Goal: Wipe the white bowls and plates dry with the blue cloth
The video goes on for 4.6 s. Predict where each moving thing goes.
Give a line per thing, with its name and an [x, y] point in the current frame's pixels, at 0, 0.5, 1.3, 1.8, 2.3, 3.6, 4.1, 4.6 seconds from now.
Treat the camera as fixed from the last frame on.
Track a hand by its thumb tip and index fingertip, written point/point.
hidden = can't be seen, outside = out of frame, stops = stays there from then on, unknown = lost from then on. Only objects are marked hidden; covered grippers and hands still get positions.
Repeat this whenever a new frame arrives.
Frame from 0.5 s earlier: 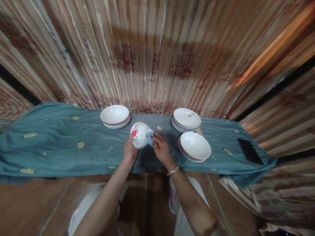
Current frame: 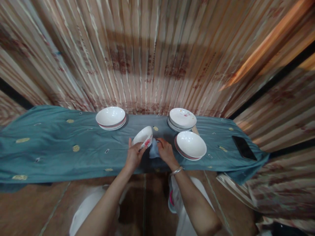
white bowl with red flowers: [143, 138] [147, 141] [148, 145] [166, 138] [201, 141] [192, 143] stops
light blue cloth: [154, 150] [155, 155] [157, 163] [176, 163] [212, 162] [203, 164] [209, 160] [183, 168]
left hand: [149, 147]/[148, 146] [149, 153]/[152, 155] [137, 147]/[134, 145] [151, 138]/[147, 133] [186, 139]/[183, 135] [179, 140]/[178, 136] [177, 142]/[177, 135] [167, 142]/[162, 134]

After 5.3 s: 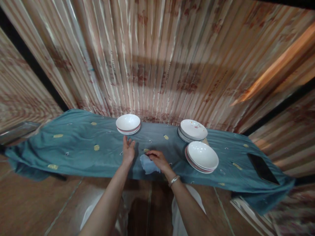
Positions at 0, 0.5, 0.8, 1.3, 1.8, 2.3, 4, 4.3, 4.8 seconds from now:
white bowl with red flowers: [128, 123] [127, 123] [127, 123] [128, 123] [142, 141] [155, 151] stops
light blue cloth: [149, 164] [136, 143] [136, 140] [133, 139] [143, 161] [164, 143] [149, 154] [158, 157] [163, 145]
left hand: [134, 140]/[125, 133] [130, 137]/[122, 131] [130, 137]/[123, 131] [123, 133]/[125, 131] [136, 144]/[137, 145] [146, 147]/[146, 145] [145, 146]/[147, 146] [147, 146]/[148, 144] [148, 146]/[148, 142]
right hand: [148, 156]/[145, 156] [133, 133]/[133, 126] [132, 131]/[131, 130] [131, 132]/[132, 132] [144, 154]/[143, 151] [165, 145]/[164, 140] [148, 156]/[148, 161] [159, 160]/[159, 164] [164, 149]/[162, 148]

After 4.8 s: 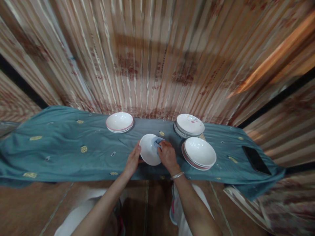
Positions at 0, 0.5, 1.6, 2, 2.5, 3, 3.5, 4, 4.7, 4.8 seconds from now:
light blue cloth: [158, 143] [148, 143] [149, 154] [151, 148] [146, 144] [141, 147] [141, 155] [149, 160] [158, 146] [158, 143]
right hand: [159, 147]/[157, 146] [148, 144]/[147, 137] [151, 158]/[149, 162] [153, 151]/[149, 153] [147, 147]/[146, 139] [142, 149]/[137, 144] [143, 159]/[138, 157] [153, 163]/[148, 164] [160, 151]/[155, 152] [160, 149]/[155, 149]

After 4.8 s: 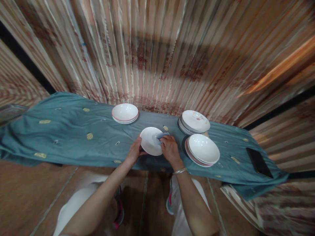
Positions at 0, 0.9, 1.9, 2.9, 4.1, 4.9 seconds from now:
light blue cloth: [161, 137] [154, 130] [144, 141] [152, 141] [144, 144] [155, 154]
right hand: [163, 143]/[158, 142] [152, 136]/[150, 129] [145, 141]/[141, 142] [153, 143]/[151, 146] [145, 149]/[141, 147] [157, 159]/[155, 160]

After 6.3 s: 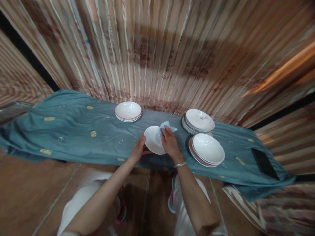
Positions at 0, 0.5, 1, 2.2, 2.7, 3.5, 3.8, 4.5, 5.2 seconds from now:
light blue cloth: [166, 127] [157, 126] [147, 135] [158, 137] [148, 138] [151, 151] [159, 154] [173, 140] [171, 143]
left hand: [146, 136]/[147, 132] [146, 137]/[147, 132] [145, 137]/[147, 132] [147, 136]/[148, 132] [145, 135]/[148, 133] [145, 135]/[149, 135] [147, 135]/[147, 133] [146, 139]/[142, 130] [158, 151]/[160, 152]
right hand: [161, 136]/[159, 129] [150, 136]/[148, 128] [146, 142]/[142, 134] [156, 145]/[152, 140] [149, 141]/[145, 134] [153, 156]/[147, 149] [164, 159]/[155, 154] [172, 144]/[170, 139] [169, 144]/[166, 140]

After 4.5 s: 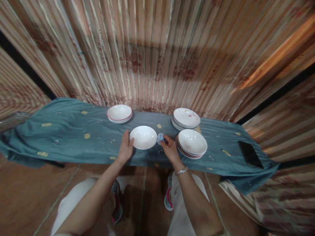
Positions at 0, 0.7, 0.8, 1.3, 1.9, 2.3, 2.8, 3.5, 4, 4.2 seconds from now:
white bowl with red flowers: [143, 138] [143, 137] [142, 137] [148, 139] [150, 139] [152, 139] [149, 140] [147, 141] stops
light blue cloth: [160, 138] [158, 140] [157, 140] [159, 135] [156, 130] [147, 136] [155, 129] [157, 135] [156, 140] [157, 142]
left hand: [135, 138]/[132, 130] [146, 148]/[149, 149] [146, 147]/[150, 147] [151, 142]/[150, 147] [146, 136]/[148, 137] [142, 134]/[146, 134] [142, 134]/[147, 134] [137, 137]/[142, 134] stops
right hand: [160, 141]/[158, 137] [156, 141]/[155, 138] [156, 140]/[155, 137] [158, 134]/[155, 132] [151, 140]/[147, 132] [146, 142]/[141, 135] [156, 131]/[152, 127] [159, 134]/[156, 131] [156, 142]/[157, 137] [153, 148]/[157, 139]

